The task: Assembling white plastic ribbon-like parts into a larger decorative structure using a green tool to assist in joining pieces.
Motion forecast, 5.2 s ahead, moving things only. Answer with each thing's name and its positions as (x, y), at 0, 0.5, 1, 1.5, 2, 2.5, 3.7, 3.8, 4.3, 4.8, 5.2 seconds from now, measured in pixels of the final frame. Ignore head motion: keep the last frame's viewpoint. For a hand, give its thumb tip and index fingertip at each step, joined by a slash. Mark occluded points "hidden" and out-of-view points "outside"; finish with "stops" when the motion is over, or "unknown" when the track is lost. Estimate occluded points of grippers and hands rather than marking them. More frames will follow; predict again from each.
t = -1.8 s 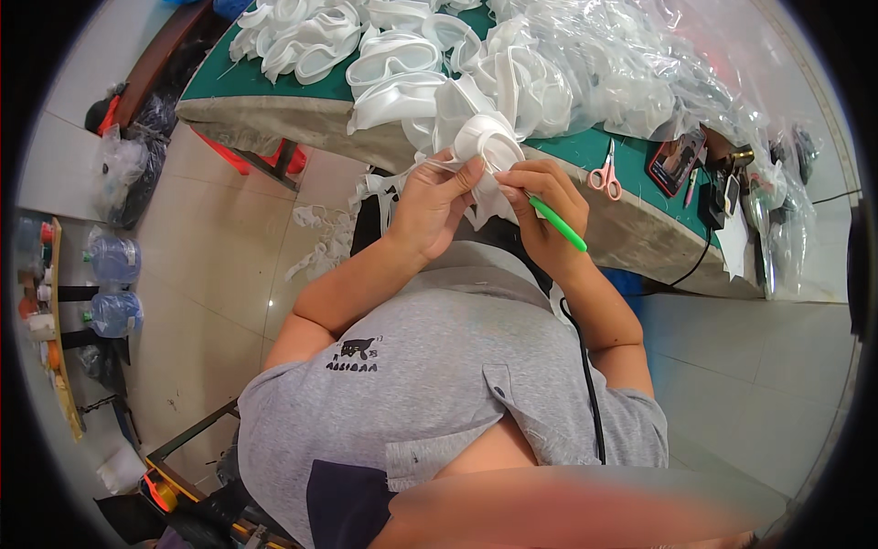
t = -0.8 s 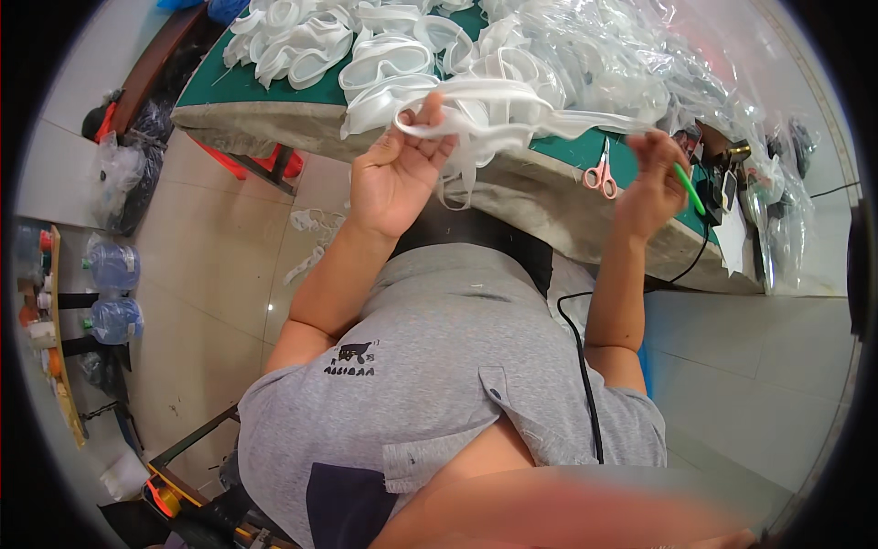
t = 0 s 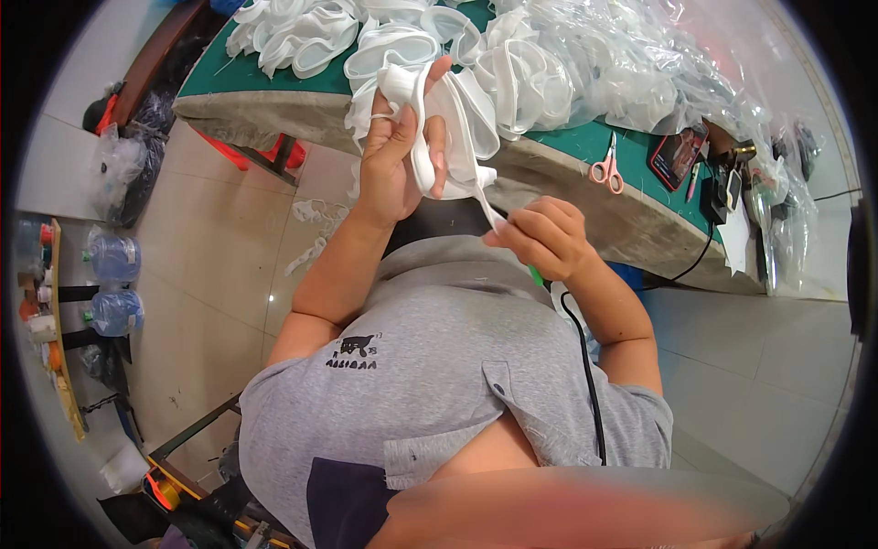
green-handled pick tool: (536, 274) (610, 159) (519, 168) (507, 172) (515, 194) (572, 233) (581, 196) (586, 182) (552, 204) (547, 196) (627, 148)
white goggle-shaped plastic frame: (432, 130) (442, 163) (450, 184) (451, 192) (452, 197) (457, 171) (471, 148) (474, 150) (470, 161) (470, 163) (477, 134)
left hand: (403, 100)/(420, 58) (434, 108)/(471, 98) (448, 127)/(473, 131) (452, 131)/(481, 148) (456, 134)/(487, 146) (448, 117)/(473, 135) (464, 139)/(461, 125) (466, 144)/(464, 129) (467, 140)/(472, 134) (467, 145)/(468, 133) (481, 153)/(461, 87)
right hand: (488, 235)/(499, 229) (586, 124)/(586, 122) (487, 144)/(486, 129) (484, 148)/(487, 130) (495, 161)/(480, 128) (542, 186)/(533, 169) (549, 169)/(539, 175) (561, 153)/(539, 160) (515, 172)/(515, 158) (511, 171)/(513, 157) (584, 131)/(566, 137)

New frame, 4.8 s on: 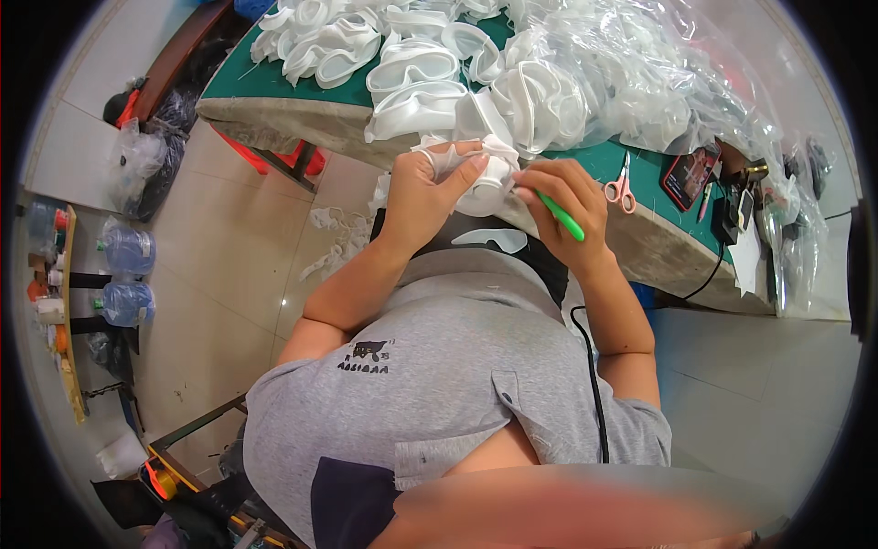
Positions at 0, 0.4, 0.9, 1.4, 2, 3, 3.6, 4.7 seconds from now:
green-handled pick tool: (557, 213) (636, 166) (656, 229) (609, 172) (524, 85) (560, 136) (586, 201) (597, 226)
pink-handled scissors: (621, 185) (621, 185) (621, 185) (621, 185) (621, 185) (621, 185) (621, 185) (572, 210)
white goggle-shaped plastic frame: (483, 178) (490, 151) (504, 169) (534, 187) (463, 151) (495, 177) (485, 172) (480, 227)
left hand: (481, 161)/(482, 149) (493, 170)/(476, 103) (425, 120)/(456, 117) (499, 212)/(505, 185) (468, 186)/(474, 138) (493, 180)/(504, 168) (497, 176)/(500, 158) (507, 195)/(512, 192)
right hand: (522, 187)/(524, 174) (594, 149)/(577, 155) (609, 198)/(636, 210) (569, 145)/(589, 152) (478, 37)/outside (527, 111)/(495, 104) (545, 171)/(549, 161) (590, 218)/(589, 188)

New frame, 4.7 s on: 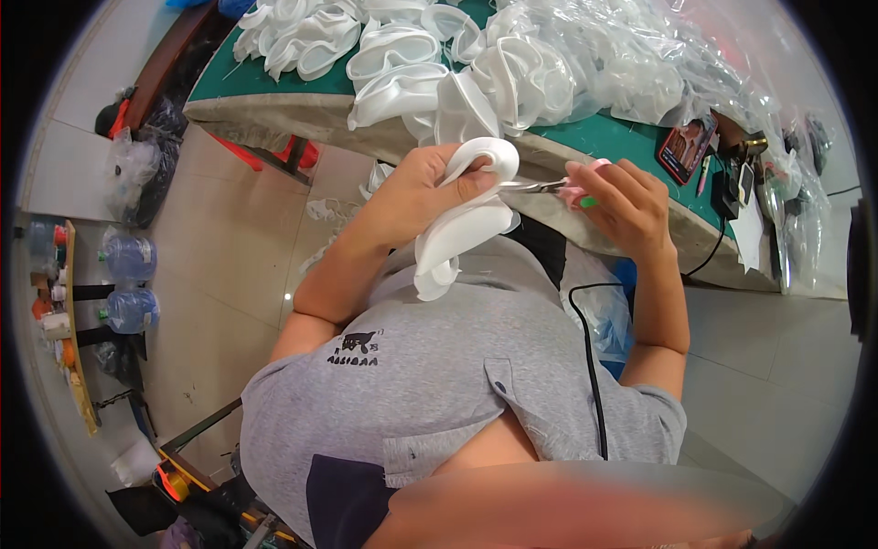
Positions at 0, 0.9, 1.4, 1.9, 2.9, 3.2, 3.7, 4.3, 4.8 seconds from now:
green-handled pick tool: (587, 202) (588, 232) (575, 217) (535, 166) (552, 146) (550, 175) (542, 160) (588, 158) (560, 210)
pink-handled scissors: (560, 187) (553, 192) (557, 167) (523, 156) (539, 153) (541, 192) (531, 157) (576, 160) (537, 207)
white goggle-shaped plastic frame: (464, 209) (458, 226) (460, 211) (462, 172) (457, 140) (465, 214) (457, 145) (477, 160) (473, 143)
left hand: (489, 175)/(496, 171) (502, 192)/(513, 190) (495, 185)/(506, 180) (474, 154)/(467, 133) (448, 147)/(464, 113) (454, 205)/(488, 136) (472, 136)/(483, 128) (475, 144)/(485, 139) (472, 155)/(475, 132)
right hand: (580, 194)/(576, 162) (568, 182)/(556, 173) (565, 170)/(547, 153) (485, 187)/(502, 158) (511, 161)/(524, 140) (511, 203)/(523, 165) (511, 159)/(516, 149) (546, 165)/(540, 153) (529, 237)/(523, 233)

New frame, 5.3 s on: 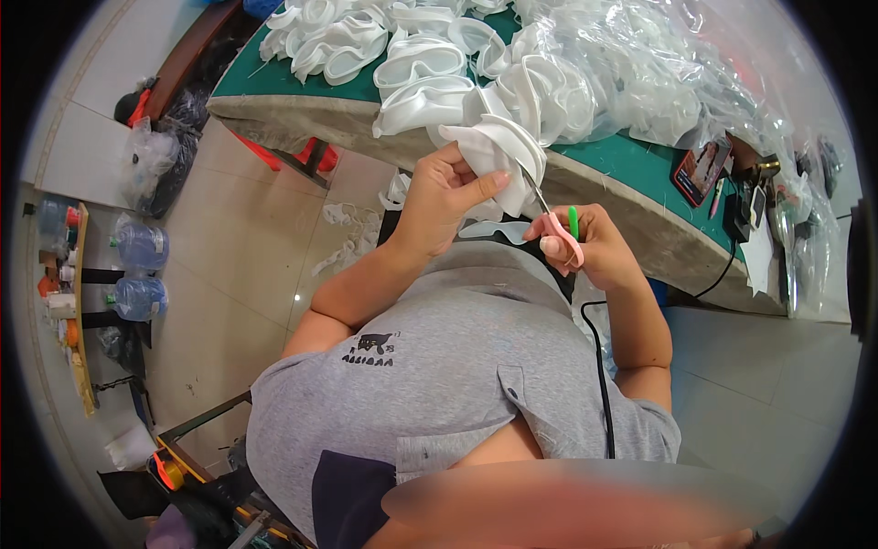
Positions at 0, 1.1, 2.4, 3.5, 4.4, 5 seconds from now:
green-handled pick tool: (573, 221) (579, 167) (690, 186) (709, 227) (613, 174) (741, 242)
pink-handled scissors: (551, 217) (575, 181) (683, 199) (706, 242) (624, 186) (723, 258)
white goggle-shaped plastic frame: (502, 159) (512, 189) (633, 192) (659, 227) (540, 141) (684, 238)
bunch of white plastic trimmings: (397, 191) (397, 191) (395, 176) (339, 226) stops
left hand: (504, 178)/(505, 151) (525, 210)/(534, 165) (437, 207)/(422, 165) (314, 210)/(303, 178) (481, 126)/(527, 105) outside
right hand: (538, 245)/(533, 242) (533, 191)/(551, 161) (661, 177)/(667, 167) (680, 222)/(694, 209) (604, 174)/(598, 169) (705, 232)/(716, 228)

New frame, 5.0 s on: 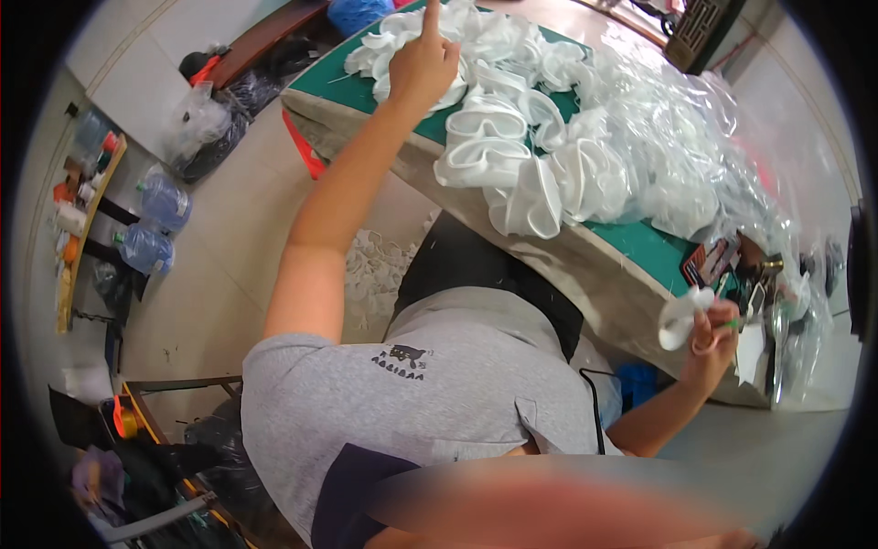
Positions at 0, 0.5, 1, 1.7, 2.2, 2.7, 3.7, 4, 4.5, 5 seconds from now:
green-handled pick tool: (731, 324) (743, 420) (675, 439) (673, 341) (662, 255) (670, 279) (651, 196) (629, 201) (624, 216) (602, 232)
pink-handled scissors: (713, 336) (723, 430) (672, 436) (663, 336) (653, 257) (661, 255) stops
white goggle-shaped plastic frame: (682, 317) (701, 393) (638, 435) hidden hidden hidden hidden hidden hidden hidden
white goggle-shaped plastic frame: hidden hidden hidden hidden hidden hidden (591, 173) (587, 168) (573, 207) (563, 229)
left hand: (461, 46)/(442, 11) (536, 160)/(541, 156) (236, 392)/(254, 459) (468, 354)/(470, 354) (492, 126)/(491, 119) (557, 125)/(536, 127) (531, 123)/(539, 133) (511, 134)/(514, 135) (581, 221)/(577, 200) (562, 220)/(561, 230)
right hand: (701, 313)/(711, 311) (713, 405)/(723, 406) (652, 438)/(660, 433) (647, 348)/(661, 344) (663, 271)/(665, 250) (657, 278)/(664, 273) (628, 187)/(636, 184) (608, 191)/(617, 184) (607, 218)/(606, 198) (591, 236)/(591, 226)

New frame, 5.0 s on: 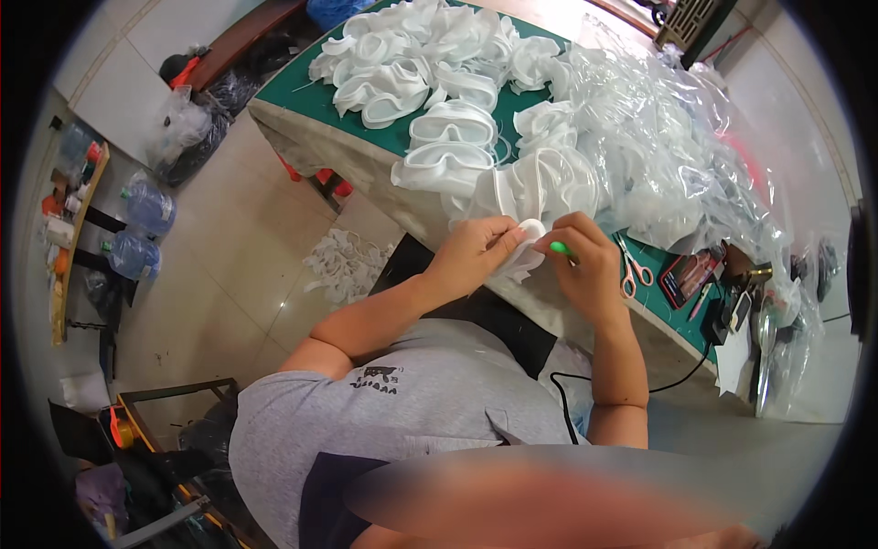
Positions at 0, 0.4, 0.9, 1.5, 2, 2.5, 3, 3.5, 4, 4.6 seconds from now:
green-handled pick tool: (562, 251) (539, 286) (517, 231) (620, 256) (541, 276) (537, 257) (568, 287) (565, 272) (527, 282) (566, 299)
white goggle-shaped plastic frame: (521, 247) (458, 158) (464, 184) (479, 205) (497, 236) (490, 248) (494, 221) (502, 259) (488, 271) (500, 219)
left hand: (520, 237)/(521, 246) (408, 141)/(426, 136) (417, 179)/(440, 159) (437, 203)/(451, 176) (471, 214)/(490, 201) (459, 217)/(496, 211) (472, 217)/(493, 195) (467, 210)/(497, 216) (471, 214)/(499, 219) (474, 223)/(482, 203)
right hand: (551, 255)/(550, 245) (537, 296)/(539, 285) (501, 235)/(510, 232) (599, 230)/(577, 248) (525, 230)/(528, 216) (522, 219)/(517, 201) (552, 257)/(527, 221) (539, 225)/(538, 214) (507, 238)/(499, 222) (531, 264)/(537, 245)

